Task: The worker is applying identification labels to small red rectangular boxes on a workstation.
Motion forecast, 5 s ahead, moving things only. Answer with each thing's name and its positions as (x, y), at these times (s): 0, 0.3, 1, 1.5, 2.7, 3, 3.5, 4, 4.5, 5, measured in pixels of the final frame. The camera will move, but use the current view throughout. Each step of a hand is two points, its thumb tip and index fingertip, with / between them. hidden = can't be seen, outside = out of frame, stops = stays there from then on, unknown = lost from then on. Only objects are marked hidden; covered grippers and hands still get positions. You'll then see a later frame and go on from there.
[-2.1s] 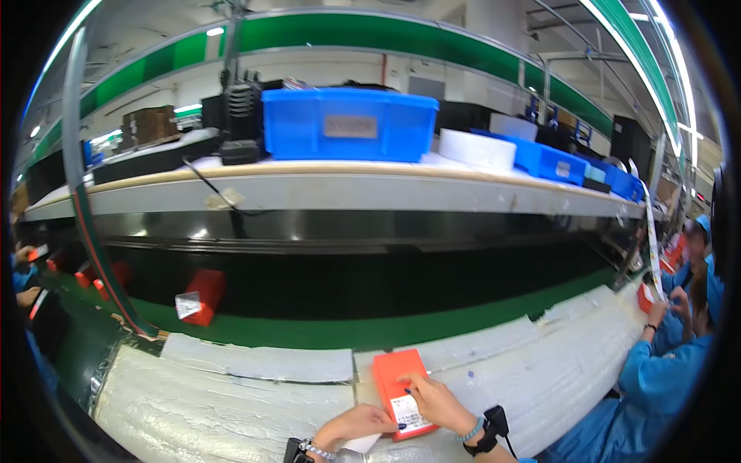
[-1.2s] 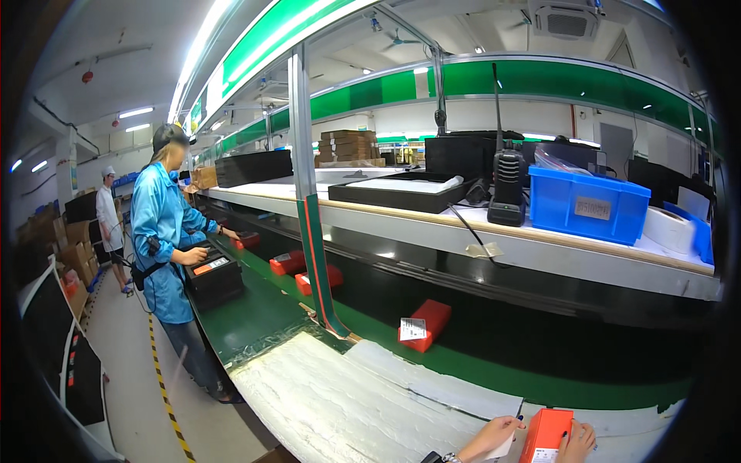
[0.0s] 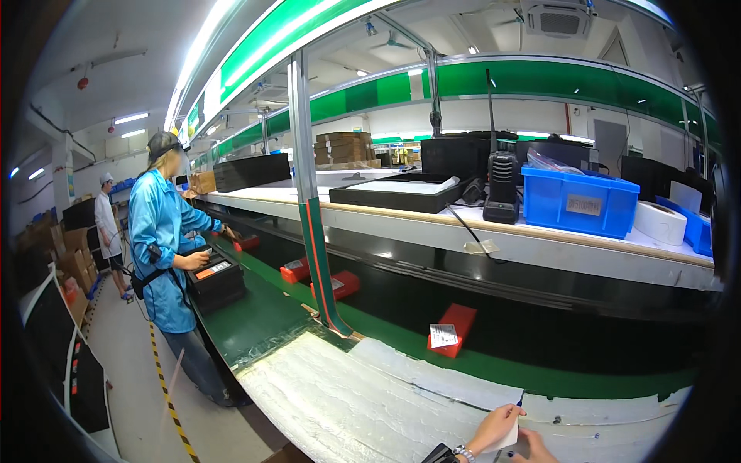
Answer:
red rectangular box: (453, 330) (453, 330) (453, 330) (453, 330) (453, 330) (453, 330) (453, 330) (554, 342) (556, 395) (548, 401)
white barcode label: (442, 336) (442, 336) (442, 336) (442, 336) (442, 336) (442, 336) (442, 336) (555, 344) (574, 387) (561, 411)
wad of white label backing paper: (507, 434) (509, 434) (531, 429) (524, 423) (529, 417) (529, 420) (507, 402) (501, 408) (504, 416) (509, 426)
left hand: (518, 407)/(523, 412) (514, 408)/(517, 412) (532, 419)/(528, 414) (522, 416)/(531, 415) (525, 419)/(531, 416) (527, 421)/(527, 423) (506, 410)/(506, 399) (503, 411)/(504, 401) (515, 415)/(512, 417) (520, 428)/(519, 429)
right hand: (512, 455)/(523, 426) (501, 443)/(510, 422) (536, 433)/(538, 423) (524, 434)/(529, 417) (521, 434)/(526, 425) (522, 435)/(527, 427) (527, 400)/(539, 379) (530, 367)/(545, 359) (523, 442)/(548, 416) (540, 436)/(532, 422)

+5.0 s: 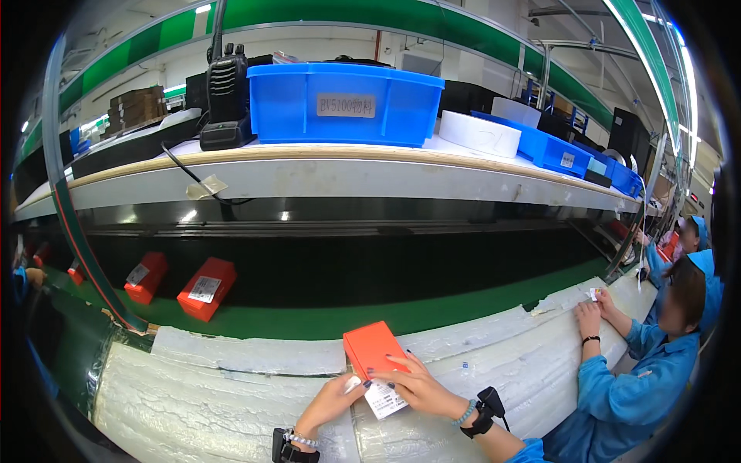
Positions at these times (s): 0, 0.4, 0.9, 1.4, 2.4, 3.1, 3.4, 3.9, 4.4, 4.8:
red rectangular box: (377, 358) (383, 365) (383, 365) (383, 365) (383, 365) (374, 369) (399, 363) (601, 343) stops
red rectangular box: (207, 288) (207, 288) (207, 288) (207, 288) (207, 288) (207, 288) (207, 288) (207, 288) (333, 289) (373, 370)
white barcode label: (386, 397) (338, 370) (386, 312) (403, 365) (397, 365) (363, 397) hidden hidden hidden hidden
white barcode label: (205, 288) (205, 288) (205, 288) (205, 288) (205, 288) (205, 288) (205, 288) (205, 288) (338, 290) (385, 373)
wad of white label backing paper: (352, 384) (337, 374) (329, 383) (351, 410) (352, 411) (327, 386) (317, 380) (319, 379) (315, 377) (325, 381)
left hand: (366, 385)/(366, 384) (340, 363)/(353, 369) (327, 361)/(326, 368) (378, 407)/(373, 408) (382, 408)/(374, 409) (344, 370)/(340, 369) (326, 365)/(318, 360) (327, 366)/(321, 360) (321, 363)/(313, 359) (326, 370)/(324, 361)
right hand: (395, 386)/(375, 377) (361, 376)/(339, 360) (407, 353)/(393, 333) (387, 376)/(371, 349) (387, 377)/(370, 351) (384, 356)/(379, 337) (396, 375)/(385, 363) (360, 329)/(365, 305) (320, 312)/(343, 294) (378, 411)/(395, 373)

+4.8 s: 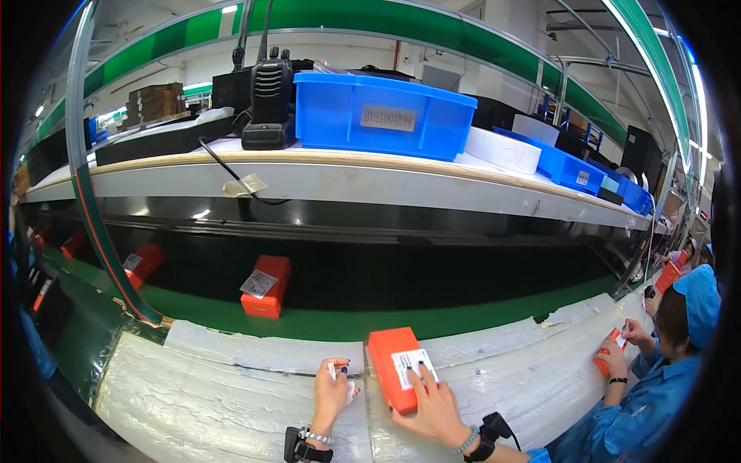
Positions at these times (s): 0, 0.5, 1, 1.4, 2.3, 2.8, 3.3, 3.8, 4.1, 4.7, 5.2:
red rectangular box: (397, 368) (397, 373) (402, 374) (402, 374) (402, 374) (405, 370) (605, 340) stops
red rectangular box: (266, 286) (266, 286) (266, 286) (266, 286) (266, 286) (266, 286) (266, 286) (382, 289) (392, 358) (397, 378) (399, 380)
white barcode label: (413, 368) (406, 393) (387, 361) (425, 383) (413, 392) (496, 371) (552, 346) hidden hidden hidden hidden
white barcode label: (258, 284) (258, 284) (258, 284) (258, 284) (258, 284) (258, 284) (258, 284) (383, 290) (399, 359) (407, 391) (384, 363)
wad of white label backing paper: (343, 382) (361, 393) (347, 387) (362, 393) (378, 405) (327, 391) (322, 391) (328, 388) (340, 381) (356, 396) (335, 398)
left hand: (344, 370)/(342, 362) (379, 384)/(379, 382) (346, 363)/(359, 364) (381, 387)/(376, 392) (401, 416)/(395, 417) (344, 367)/(351, 378) (320, 351)/(329, 381) (328, 350)/(333, 375) (348, 363)/(352, 376) (378, 387)/(378, 389) (357, 364)/(363, 364)
right hand: (393, 412)/(412, 376) (413, 393)/(398, 378) (405, 370)/(397, 363) (416, 375)/(401, 348) (405, 380)/(391, 359) (390, 395)/(381, 383) (432, 339)/(431, 319) (366, 315)/(385, 300) (390, 397)/(406, 364) (402, 388)/(384, 378) (389, 383)/(379, 363)

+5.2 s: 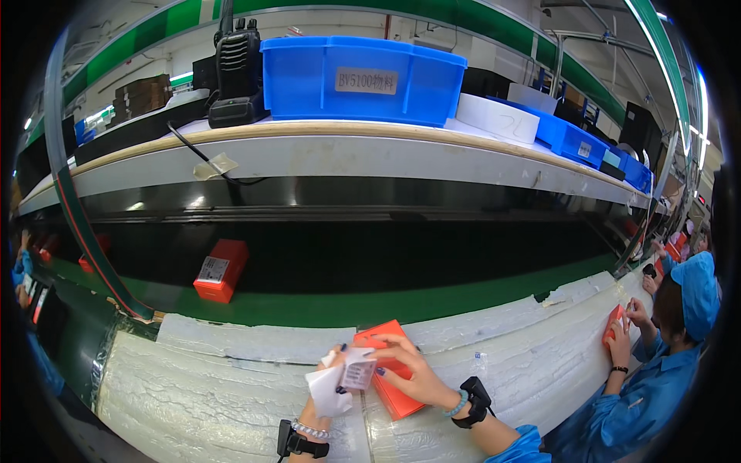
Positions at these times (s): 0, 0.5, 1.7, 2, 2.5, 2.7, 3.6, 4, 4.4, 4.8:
red rectangular box: (391, 368) (391, 368) (387, 365) (403, 360) (541, 330) stops
red rectangular box: (221, 271) (221, 271) (221, 271) (221, 271) (221, 271) (221, 271) (397, 365) stops
white barcode label: (358, 369) (419, 380) (395, 391) (485, 369) (553, 340) (553, 340) (553, 340) (553, 340) hidden hidden
white barcode label: (213, 269) (213, 269) (213, 269) (213, 269) (213, 269) (213, 269) (399, 379) (400, 400) (371, 388) (421, 370)
wad of white label backing paper: (328, 388) (350, 405) (351, 397) (324, 375) (312, 355) (305, 361) (340, 370) (361, 380) (350, 382) (354, 386)
left hand: (349, 351)/(355, 350) (383, 392)/(381, 396) (374, 379)/(375, 391) (320, 344)/(329, 352) (329, 347)/(303, 336) (304, 357)/(287, 341) (354, 361)/(352, 361) (380, 378)/(379, 378) (368, 357)/(376, 359) (374, 371)/(370, 375)
right hand: (383, 370)/(372, 350) (405, 374)/(387, 347) (395, 384)/(384, 367) (388, 392)/(381, 381) (440, 333)/(434, 322) (313, 310)/(319, 284) (398, 408)/(414, 370) (413, 390)/(394, 379) (384, 373)/(366, 355) (417, 359)/(407, 332)

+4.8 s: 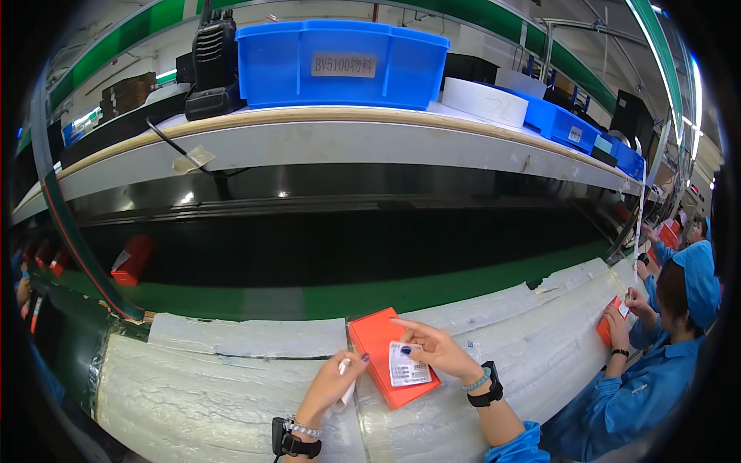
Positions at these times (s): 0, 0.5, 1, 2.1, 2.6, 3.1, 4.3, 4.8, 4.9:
white barcode label: (409, 363) (404, 377) (403, 378) (553, 320) (553, 320) (553, 320) (553, 320) hidden hidden
wad of white label backing paper: (345, 380) (363, 400) (362, 399) (319, 363) (330, 356) (362, 353) outside hidden hidden
left hand: (365, 364)/(361, 368) (391, 398)/(385, 399) (393, 397)/(386, 400) (321, 360)/(308, 333) (326, 355)/(321, 334) (368, 349)/(364, 343) outside (163, 397)/(157, 394) (239, 348)/(238, 343)
right hand: (408, 351)/(396, 323) (399, 366)/(381, 341) (398, 367)/(380, 344) (400, 357)/(391, 339) (389, 363)/(376, 347) stops

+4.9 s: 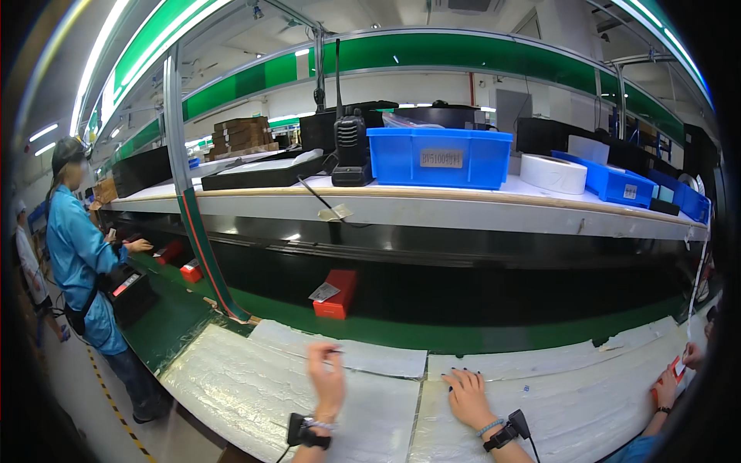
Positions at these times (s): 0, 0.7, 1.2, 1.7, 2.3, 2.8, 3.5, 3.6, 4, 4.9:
red rectangular box: (336, 294) (336, 294) (336, 294) (336, 294) (336, 294) (396, 294) (451, 384) stops
white barcode label: (324, 292) (324, 292) (324, 292) (324, 292) (324, 292) (392, 298) (436, 375) (437, 372) (435, 368) (459, 354)
left hand: (334, 353)/(335, 349) (443, 378)/(446, 376) (442, 381)/(444, 378) (443, 383)/(444, 379) (411, 368)/(411, 364) (402, 365)/(400, 358) (437, 390)/(437, 384) (437, 389)/(438, 381) (434, 377)/(441, 381) (424, 391)/(422, 402)
right hand: (452, 393)/(446, 378) (452, 396)/(450, 381) (450, 397)/(448, 380) (451, 398)/(449, 383) (404, 336)/(411, 315) (395, 321)/(412, 310) (456, 413)/(463, 383) (460, 405)/(464, 377) (453, 382)/(441, 361) (472, 383)/(468, 354)

